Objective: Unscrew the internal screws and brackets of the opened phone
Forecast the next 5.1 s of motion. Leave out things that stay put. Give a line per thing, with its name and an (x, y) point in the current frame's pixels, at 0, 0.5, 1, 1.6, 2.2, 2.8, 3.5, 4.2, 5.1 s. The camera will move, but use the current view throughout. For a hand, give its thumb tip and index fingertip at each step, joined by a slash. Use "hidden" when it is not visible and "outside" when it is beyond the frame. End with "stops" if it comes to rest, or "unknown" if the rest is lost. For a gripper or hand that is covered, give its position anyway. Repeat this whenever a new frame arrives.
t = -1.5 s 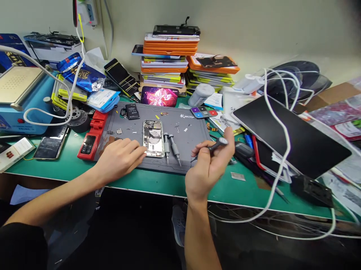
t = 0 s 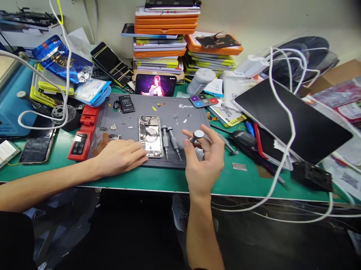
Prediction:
dark gray precision screwdriver: (195, 138) (207, 139) (203, 139) stops
small metal phone bracket: (103, 129) (103, 129) (103, 129) (103, 129) (105, 129) hidden hidden (110, 133) (135, 151)
left hand: (147, 158)/(143, 154) (133, 138)/(134, 142) (140, 176)/(133, 179) (103, 122)/(102, 125) (105, 127)/(102, 130) (104, 128)/(99, 129) (105, 129)/(101, 130) (110, 130)/(108, 130) (136, 148)/(133, 146)
right hand: (186, 141)/(201, 127) (196, 142)/(209, 130) (194, 142)/(205, 128) stops

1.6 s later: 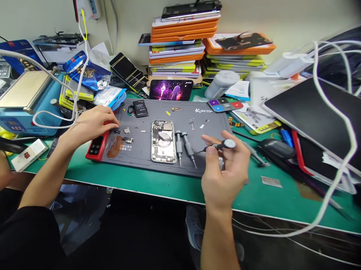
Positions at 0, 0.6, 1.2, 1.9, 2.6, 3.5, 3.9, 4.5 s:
small metal phone bracket: (117, 131) (120, 132) hidden hidden (124, 135) (148, 154) stops
left hand: (118, 125)/(117, 127) (119, 129)/(116, 132) (119, 130)/(114, 131) (120, 131)/(116, 132) (124, 132)/(122, 132) (148, 151)/(146, 149) (146, 148)/(144, 147) (143, 146)/(145, 145)

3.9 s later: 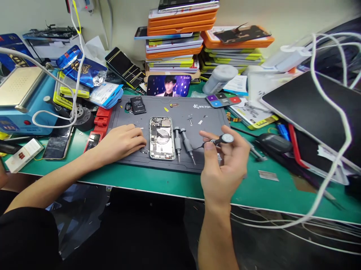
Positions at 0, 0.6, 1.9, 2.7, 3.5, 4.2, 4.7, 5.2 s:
dark gray precision screwdriver: (217, 141) (218, 141) (218, 141) (219, 141) (218, 140) (218, 140) (226, 142) (186, 170)
small metal phone bracket: (144, 151) (144, 151) (147, 153) (156, 151) (156, 151) (158, 154) hidden hidden
left hand: (144, 146)/(142, 144) (141, 144)/(143, 143) (145, 155)/(144, 152) (159, 152)/(157, 149) (158, 154)/(155, 149) (154, 164)/(155, 153) (152, 165)/(159, 150) (150, 163)/(156, 149)
right hand: (208, 144)/(222, 128) (208, 144)/(224, 129) (209, 143)/(224, 127) (209, 144)/(222, 128) (208, 144)/(222, 128) (207, 144)/(221, 127) (216, 148)/(212, 134) (179, 154)/(172, 146)

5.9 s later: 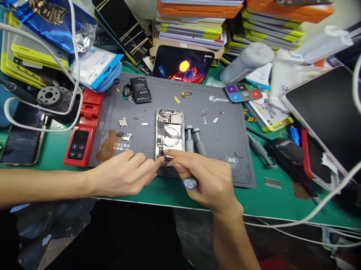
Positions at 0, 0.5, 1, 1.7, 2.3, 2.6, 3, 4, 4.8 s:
dark gray precision screwdriver: (190, 181) (186, 184) (188, 187) (181, 189) (185, 190) (184, 190) (183, 190) (185, 190) (186, 189)
right hand: (177, 164)/(170, 164) (176, 167)/(166, 166) (176, 168)/(166, 168) (172, 170)/(164, 169) stops

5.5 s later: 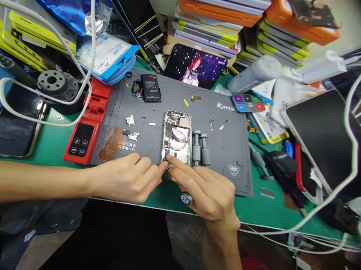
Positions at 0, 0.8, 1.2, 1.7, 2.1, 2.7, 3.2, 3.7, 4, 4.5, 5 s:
dark gray precision screwdriver: (187, 197) (186, 194) (185, 194) (188, 194) (189, 193) (191, 193) (190, 196) (189, 190) (188, 190) (292, 201) (266, 155)
right hand: (175, 175)/(169, 171) (177, 173)/(168, 170) (179, 172)/(169, 168) (180, 172)/(171, 167) (179, 173)/(171, 168) (179, 172)/(172, 168) (178, 174)/(171, 172) (181, 170)/(170, 169) (183, 170)/(169, 170) (290, 179)/(281, 164) (250, 160)/(318, 140)

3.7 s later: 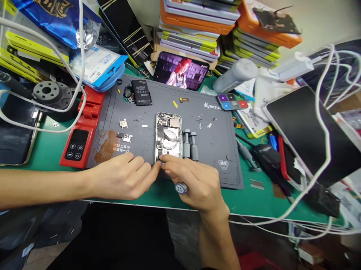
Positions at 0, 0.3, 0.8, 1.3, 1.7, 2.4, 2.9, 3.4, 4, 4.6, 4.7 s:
dark gray precision screwdriver: (182, 187) (181, 187) (268, 187) (248, 149) (251, 144) (179, 159) (200, 162) (186, 164) stops
right hand: (174, 168)/(163, 168) (176, 168)/(162, 169) (265, 168)/(256, 155) (236, 155)/(288, 132) (227, 150)/(266, 131) (170, 164)/(188, 143) (189, 163)/(222, 142) (190, 165)/(204, 143) stops

